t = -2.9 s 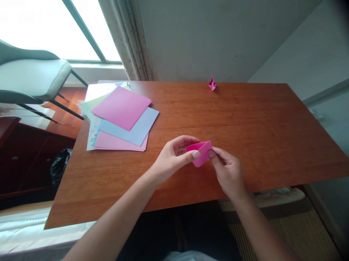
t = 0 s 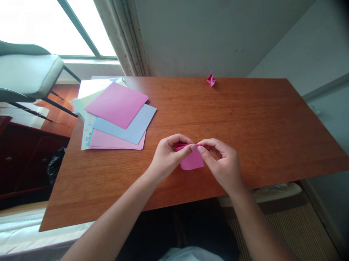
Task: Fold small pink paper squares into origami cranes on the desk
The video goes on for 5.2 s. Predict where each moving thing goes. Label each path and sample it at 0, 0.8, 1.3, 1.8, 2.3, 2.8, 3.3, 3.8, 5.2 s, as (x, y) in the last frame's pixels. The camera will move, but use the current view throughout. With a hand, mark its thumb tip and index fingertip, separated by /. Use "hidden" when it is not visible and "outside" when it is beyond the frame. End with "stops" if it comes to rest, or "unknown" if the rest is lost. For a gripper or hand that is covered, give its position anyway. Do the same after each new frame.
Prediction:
small folded pink paper: (193, 158) (192, 158) (192, 158) (193, 158) (214, 155) (215, 156) (210, 154) (198, 153) (198, 153)
left hand: (198, 146)/(193, 148) (198, 146)/(193, 147) (198, 147)/(193, 149) (198, 147)/(193, 150) (200, 152)/(200, 149) (198, 152)/(198, 155) (197, 152)/(197, 154) (201, 148)/(194, 148) (192, 139)/(192, 143)
right hand: (199, 148)/(197, 148) (199, 148)/(196, 147) (199, 147)/(197, 147) (199, 147)/(198, 148) (221, 143)/(219, 143) (222, 145)/(220, 148) (219, 146)/(216, 147) (208, 145)/(204, 146) (212, 145)/(209, 145)

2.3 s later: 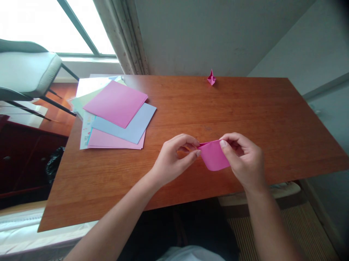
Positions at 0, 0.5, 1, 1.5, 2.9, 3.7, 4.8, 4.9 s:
small folded pink paper: (214, 155) (215, 156) (211, 154) (199, 153) (199, 152) (202, 152) (206, 147) (207, 146)
left hand: (201, 152)/(201, 149) (198, 152)/(198, 154) (197, 152)/(197, 154) (202, 147)/(195, 148) (193, 139)/(192, 143) (197, 145)/(193, 153) (199, 147)/(198, 154) (198, 146)/(198, 153)
right hand: (221, 143)/(220, 143) (223, 144)/(221, 148) (220, 146)/(217, 147) (208, 145)/(205, 146) (213, 144)/(210, 144) (216, 142)/(214, 142) (223, 137)/(220, 139) (223, 136)/(221, 138)

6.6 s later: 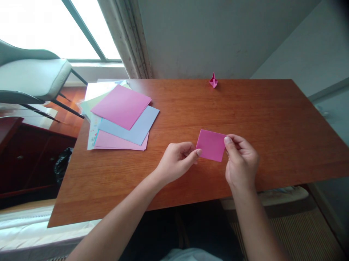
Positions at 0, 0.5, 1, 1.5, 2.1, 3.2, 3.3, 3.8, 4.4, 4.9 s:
small folded pink paper: (210, 145) (204, 151) (204, 151) (205, 152) (203, 151) (219, 144) (219, 144) (201, 147) (203, 147) (201, 150)
left hand: (202, 151)/(194, 163) (199, 146)/(191, 157) (196, 142)/(190, 155) (197, 143)/(191, 156) (197, 143)/(192, 155) (194, 142)/(194, 140) (195, 142)/(195, 141) (205, 153)/(203, 137) (194, 145)/(196, 143) (189, 145)/(190, 132)
right hand: (227, 138)/(226, 138) (218, 142)/(217, 141) (224, 140)/(217, 142) (225, 139)/(217, 142) (218, 142)/(215, 142) (229, 142)/(228, 141) (230, 142)/(228, 141) (210, 149)/(209, 149) (220, 147)/(218, 144) (220, 145)/(217, 145)

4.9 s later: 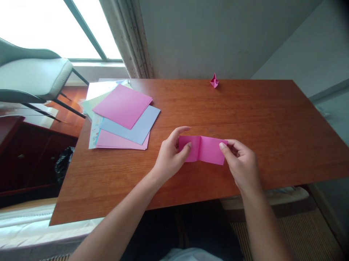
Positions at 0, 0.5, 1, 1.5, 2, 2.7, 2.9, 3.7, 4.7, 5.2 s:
small folded pink paper: (202, 149) (196, 158) (197, 158) (197, 159) (196, 161) (195, 162) (195, 161) (193, 158) (196, 159) (196, 159)
left hand: (190, 145)/(191, 131) (183, 151)/(184, 148) (182, 159)/(188, 151) (182, 161)/(189, 152) (184, 161)/(190, 151) (183, 161)/(191, 150) (183, 161)/(190, 150) (193, 178)/(195, 164) stops
right hand: (221, 145)/(218, 145) (211, 147)/(209, 148) (210, 149)/(208, 148) (211, 160)/(201, 154) (208, 169)/(197, 168) (206, 171)/(199, 168) (206, 172)/(199, 169) (207, 172)/(198, 169) (193, 146)/(200, 146) (205, 157)/(213, 154)

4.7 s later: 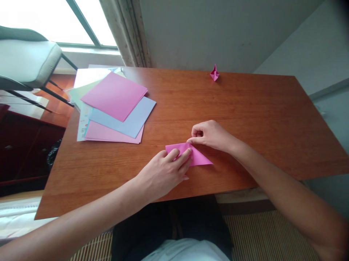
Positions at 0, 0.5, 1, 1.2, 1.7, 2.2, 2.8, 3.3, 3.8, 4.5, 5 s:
small folded pink paper: (191, 154) (192, 155) (191, 154) (190, 155) (184, 156) (186, 155) (187, 157) (196, 139) (196, 150) (194, 148) (192, 149)
left hand: (187, 175)/(191, 158) (187, 175)/(190, 159) (186, 173)/(190, 159) (185, 165)/(192, 158) (173, 149)/(167, 144) (174, 150)/(170, 147) (178, 153)/(175, 156) (193, 154)/(196, 153) (190, 149)/(191, 149) (183, 150)/(187, 140) (178, 152)/(187, 141)
right hand: (188, 141)/(196, 141) (200, 153)/(209, 150) (211, 161)/(222, 161) (198, 155)/(193, 149) (192, 162)/(186, 151) (192, 160)/(196, 145) (194, 166)/(198, 150) (191, 165)/(190, 153) (210, 142)/(207, 139) (208, 139)/(205, 141) (205, 152)/(196, 145)

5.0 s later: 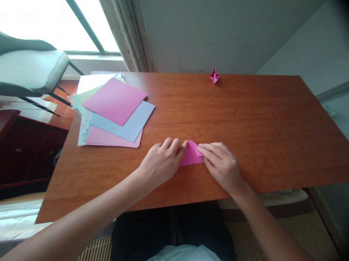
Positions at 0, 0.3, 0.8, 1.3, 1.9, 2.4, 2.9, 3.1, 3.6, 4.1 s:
left hand: (177, 156)/(186, 145) (177, 156)/(186, 142) (177, 156)/(186, 142) (178, 156)/(186, 142) (186, 167)/(191, 156) (182, 164)/(190, 155) (180, 162)/(189, 155) (181, 162)/(187, 157) (182, 163)/(188, 157) (183, 163)/(190, 158)
right hand: (205, 156)/(195, 149) (204, 163)/(193, 160) (202, 165)/(194, 162) stops

